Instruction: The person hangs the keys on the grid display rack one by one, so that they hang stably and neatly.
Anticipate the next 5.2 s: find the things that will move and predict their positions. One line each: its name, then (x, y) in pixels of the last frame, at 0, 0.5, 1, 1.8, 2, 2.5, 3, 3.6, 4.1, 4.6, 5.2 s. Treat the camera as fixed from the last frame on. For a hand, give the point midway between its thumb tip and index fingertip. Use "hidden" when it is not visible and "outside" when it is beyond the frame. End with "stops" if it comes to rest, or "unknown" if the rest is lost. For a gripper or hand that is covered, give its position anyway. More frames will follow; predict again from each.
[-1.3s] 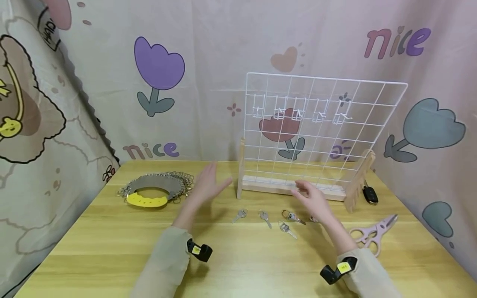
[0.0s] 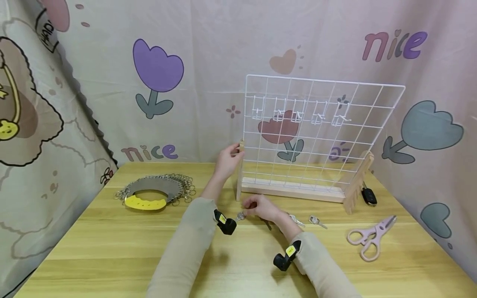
silver key with small ring: (240, 216) (239, 217) (251, 212) (274, 168) (271, 157) (258, 130) (256, 125) stops
right hand: (238, 212) (238, 216) (249, 206) (269, 161) (266, 146) (255, 116) (254, 110) (255, 117) (264, 134) (271, 169) (260, 207)

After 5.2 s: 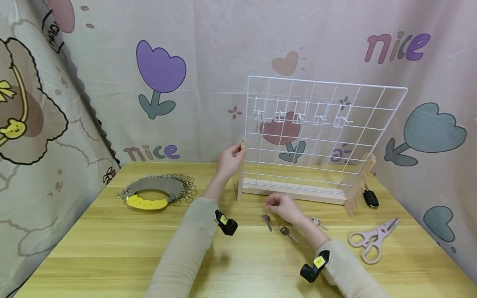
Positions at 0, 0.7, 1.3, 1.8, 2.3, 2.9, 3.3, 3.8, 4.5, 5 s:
brassy metal key with small ring: (268, 220) (267, 221) (267, 216) (271, 191) (280, 162) (283, 134) (285, 126) (283, 124) (281, 126) (279, 124)
right hand: (261, 208) (259, 218) (262, 208) (267, 186) (278, 155) (283, 124) (284, 111) (283, 110) (284, 110) (298, 114)

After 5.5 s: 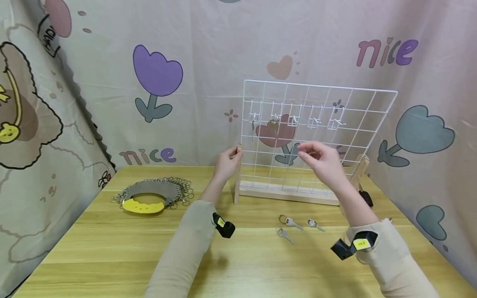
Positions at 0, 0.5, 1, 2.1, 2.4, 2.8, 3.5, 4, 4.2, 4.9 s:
silver key with thin ring: (284, 234) (284, 234) (284, 234) (285, 235) (287, 232) (287, 216) (299, 167) (297, 139) (298, 135) (295, 132)
right hand: (295, 151) (286, 197) (276, 227) (276, 232) (278, 228) (285, 209) (297, 157) (296, 129) (297, 122) (296, 120)

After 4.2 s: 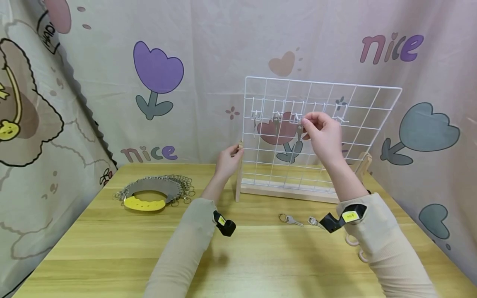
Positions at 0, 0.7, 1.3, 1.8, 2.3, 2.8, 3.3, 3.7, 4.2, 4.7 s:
silver key with large ring: (291, 219) (291, 219) (291, 219) (291, 219) (291, 219) (287, 218) (285, 216) (286, 219) (290, 215) (292, 209)
right hand: (299, 119) (299, 117) (297, 129) (303, 160) (294, 195) (278, 214) (277, 219) (279, 218) (283, 213) (289, 206)

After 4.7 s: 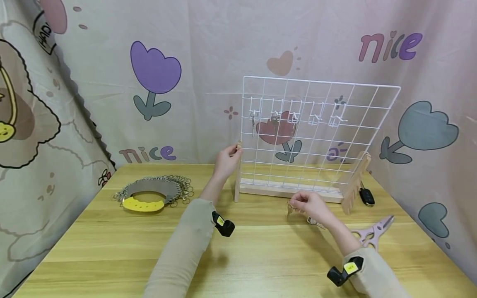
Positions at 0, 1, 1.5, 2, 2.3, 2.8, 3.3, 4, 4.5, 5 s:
silver key with large ring: (290, 209) (305, 178) (310, 167) (316, 144) (317, 135) (314, 131) stops
right hand: (288, 205) (305, 173) (310, 158) (316, 137) (318, 125) (318, 119) (315, 124) (313, 156) (310, 190) (313, 213)

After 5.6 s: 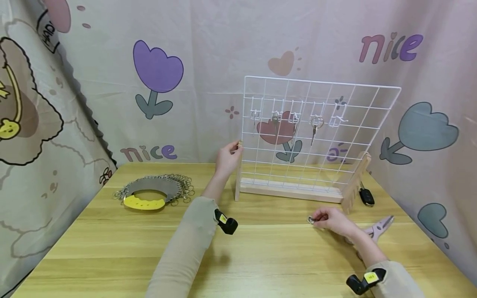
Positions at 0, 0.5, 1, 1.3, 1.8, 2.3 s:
silver round-headed key with ring: (314, 221) (312, 220) (319, 213) (321, 196) (328, 165) (339, 140)
right hand: (309, 225) (310, 224) (318, 206) (323, 189) (332, 158) (345, 127)

